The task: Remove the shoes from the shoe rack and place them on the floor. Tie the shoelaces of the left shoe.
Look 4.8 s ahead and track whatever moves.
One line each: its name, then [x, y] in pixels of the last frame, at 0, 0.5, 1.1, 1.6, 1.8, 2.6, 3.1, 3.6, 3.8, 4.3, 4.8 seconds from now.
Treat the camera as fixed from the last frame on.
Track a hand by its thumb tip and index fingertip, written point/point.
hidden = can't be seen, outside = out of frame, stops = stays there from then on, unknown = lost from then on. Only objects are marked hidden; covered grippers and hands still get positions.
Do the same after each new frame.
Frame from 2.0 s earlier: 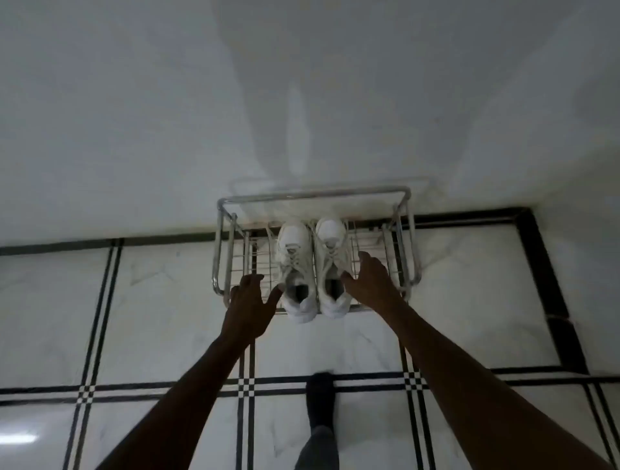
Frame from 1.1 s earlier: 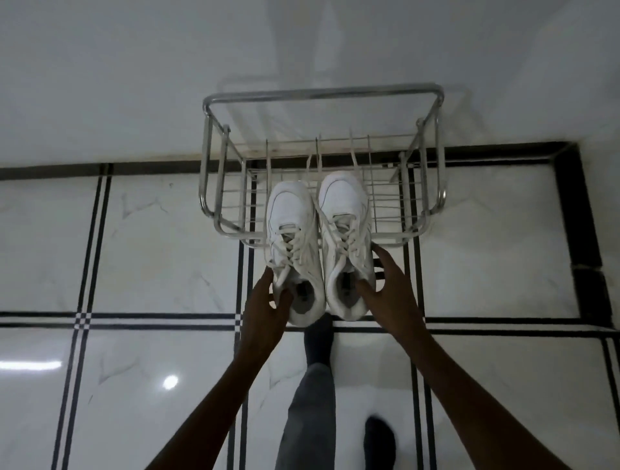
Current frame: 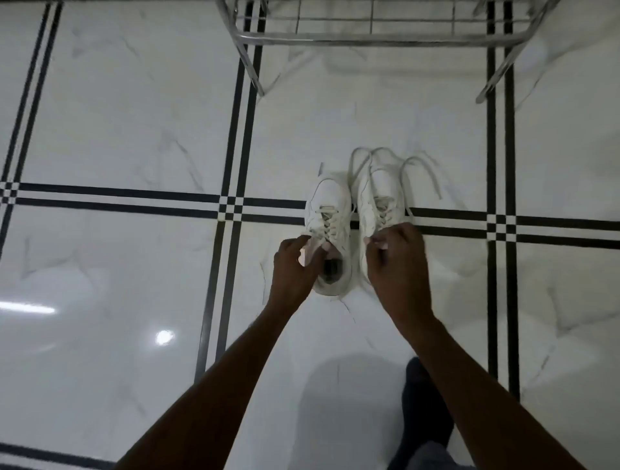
white sneaker: [329, 235] [323, 242] [319, 251] [313, 260] [315, 260] [309, 272] [310, 263] [307, 269] [308, 269] [313, 257] [312, 256]
left hand: [326, 246]/[314, 237] [310, 235]/[309, 235] [308, 246]/[310, 243] [291, 243]/[292, 250] [296, 242]/[293, 251] [280, 210]/[295, 212] [293, 229]/[308, 229] [252, 215]/[261, 236] [243, 215]/[243, 240] [278, 250]/[276, 238] [262, 252]/[273, 247]
right hand: [373, 242]/[377, 240] [326, 229]/[327, 226] [332, 231]/[334, 236] [329, 241]/[333, 236] [330, 238]/[333, 238] [290, 246]/[296, 251] [313, 234]/[310, 230] [320, 219]/[318, 225] [327, 221]/[330, 231] [336, 249]/[339, 229] [351, 254]/[343, 258]

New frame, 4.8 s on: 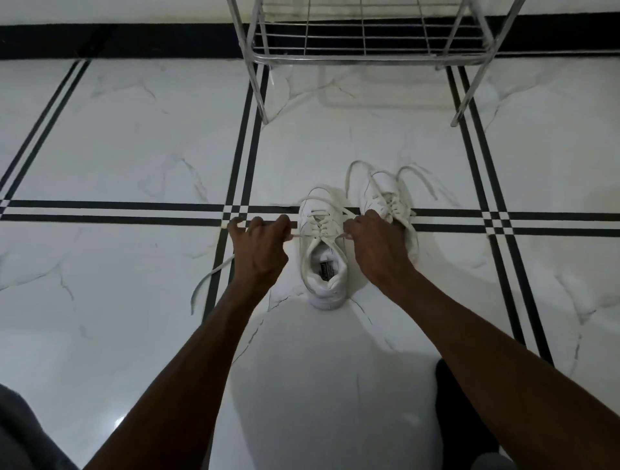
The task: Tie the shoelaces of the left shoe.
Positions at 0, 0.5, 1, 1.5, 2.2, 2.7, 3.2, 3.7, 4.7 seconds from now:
white sneaker: [323, 247] [320, 250] [319, 259] [318, 261] [319, 262] [318, 261] stops
left hand: [271, 244]/[283, 237] [297, 242]/[299, 247] [295, 240]/[294, 253] [299, 211]/[310, 217] [308, 227]/[313, 223] [309, 219]/[297, 204] [297, 229]/[310, 223] [259, 251]/[272, 249] [297, 250]/[306, 238]
right hand: [363, 240]/[356, 244] [345, 237]/[344, 247] [353, 241]/[349, 253] [336, 211]/[323, 204] [315, 219]/[315, 225] [328, 227]/[321, 225] [325, 225]/[334, 224] [362, 239]/[374, 241] [344, 254]/[339, 251]

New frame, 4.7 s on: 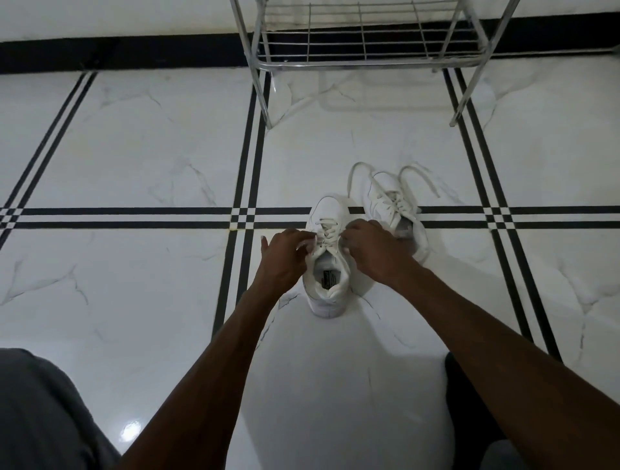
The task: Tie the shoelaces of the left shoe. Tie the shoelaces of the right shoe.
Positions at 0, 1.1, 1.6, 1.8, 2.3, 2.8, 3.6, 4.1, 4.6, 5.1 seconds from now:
white sneaker: [327, 255] [326, 257] [319, 254] [287, 250] [277, 247] stops
white sneaker: [396, 218] [396, 218] [396, 218] [396, 218] [395, 227] [382, 233] [348, 252] [347, 256] stops
left hand: [306, 249]/[314, 237] [281, 256]/[299, 251] [290, 227]/[305, 238] [256, 221]/[282, 234] [326, 201]/[326, 211] [375, 241]/[369, 220] [347, 231]/[340, 233] [337, 231]/[334, 240] [335, 191]/[339, 208] [337, 203]/[339, 219]
right hand: [352, 251]/[346, 249] [367, 260]/[361, 259] [330, 240]/[330, 244] [299, 246]/[295, 247] [390, 204]/[386, 200] [397, 246]/[395, 228] [353, 233]/[354, 231] [356, 230]/[357, 230] [336, 223]/[335, 238] [354, 225]/[352, 219]

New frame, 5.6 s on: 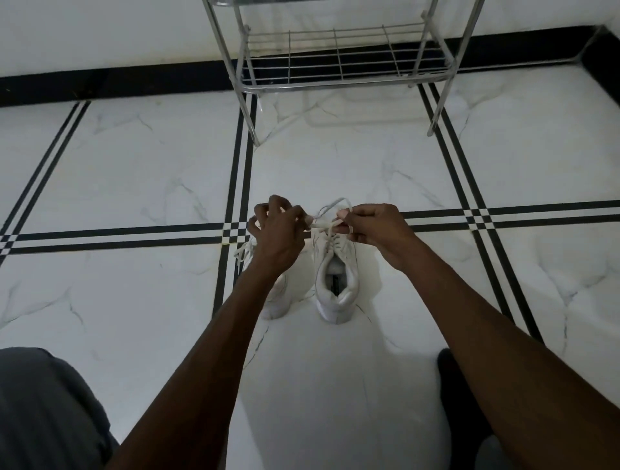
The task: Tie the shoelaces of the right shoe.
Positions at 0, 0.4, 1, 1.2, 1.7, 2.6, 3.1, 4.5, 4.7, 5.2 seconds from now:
white sneaker: [335, 262] [335, 262] [336, 262] [336, 261] [338, 261] [349, 259] stops
left hand: [305, 219]/[302, 222] [264, 251]/[262, 238] [297, 253]/[312, 251] [290, 267]/[307, 259] [297, 262]/[314, 257] [319, 227]/[336, 241] [339, 217]/[348, 216] [333, 238]/[346, 220] [341, 231]/[345, 228] [302, 249]/[310, 246]
right hand: [340, 215]/[340, 220] [369, 240]/[374, 259] [363, 248]/[357, 256] [364, 254]/[359, 261] [373, 255]/[366, 261] [374, 216]/[366, 225] [362, 228]/[359, 215] [345, 231]/[350, 228] [351, 231]/[356, 227] [392, 248]/[394, 253]

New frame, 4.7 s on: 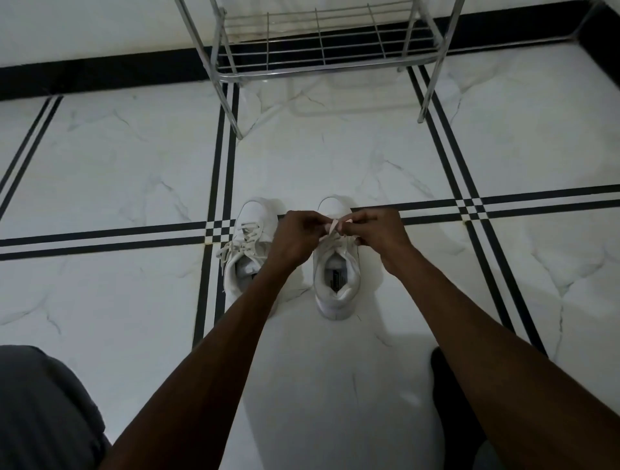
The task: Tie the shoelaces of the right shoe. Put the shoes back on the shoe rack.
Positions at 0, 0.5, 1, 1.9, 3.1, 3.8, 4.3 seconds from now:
white sneaker: [249, 255] [249, 255] [249, 255] [249, 255] [288, 230] outside outside
white sneaker: [336, 257] [338, 259] [338, 258] [337, 257] [333, 221] outside outside
left hand: [326, 228]/[331, 224] [286, 248]/[295, 244] [300, 243]/[306, 236] [291, 266]/[305, 258] [275, 241]/[276, 232] outside outside
right hand: [337, 227]/[342, 223] [380, 244]/[383, 249] [374, 238]/[380, 231] [380, 257]/[364, 239] [341, 233]/[348, 206] outside outside

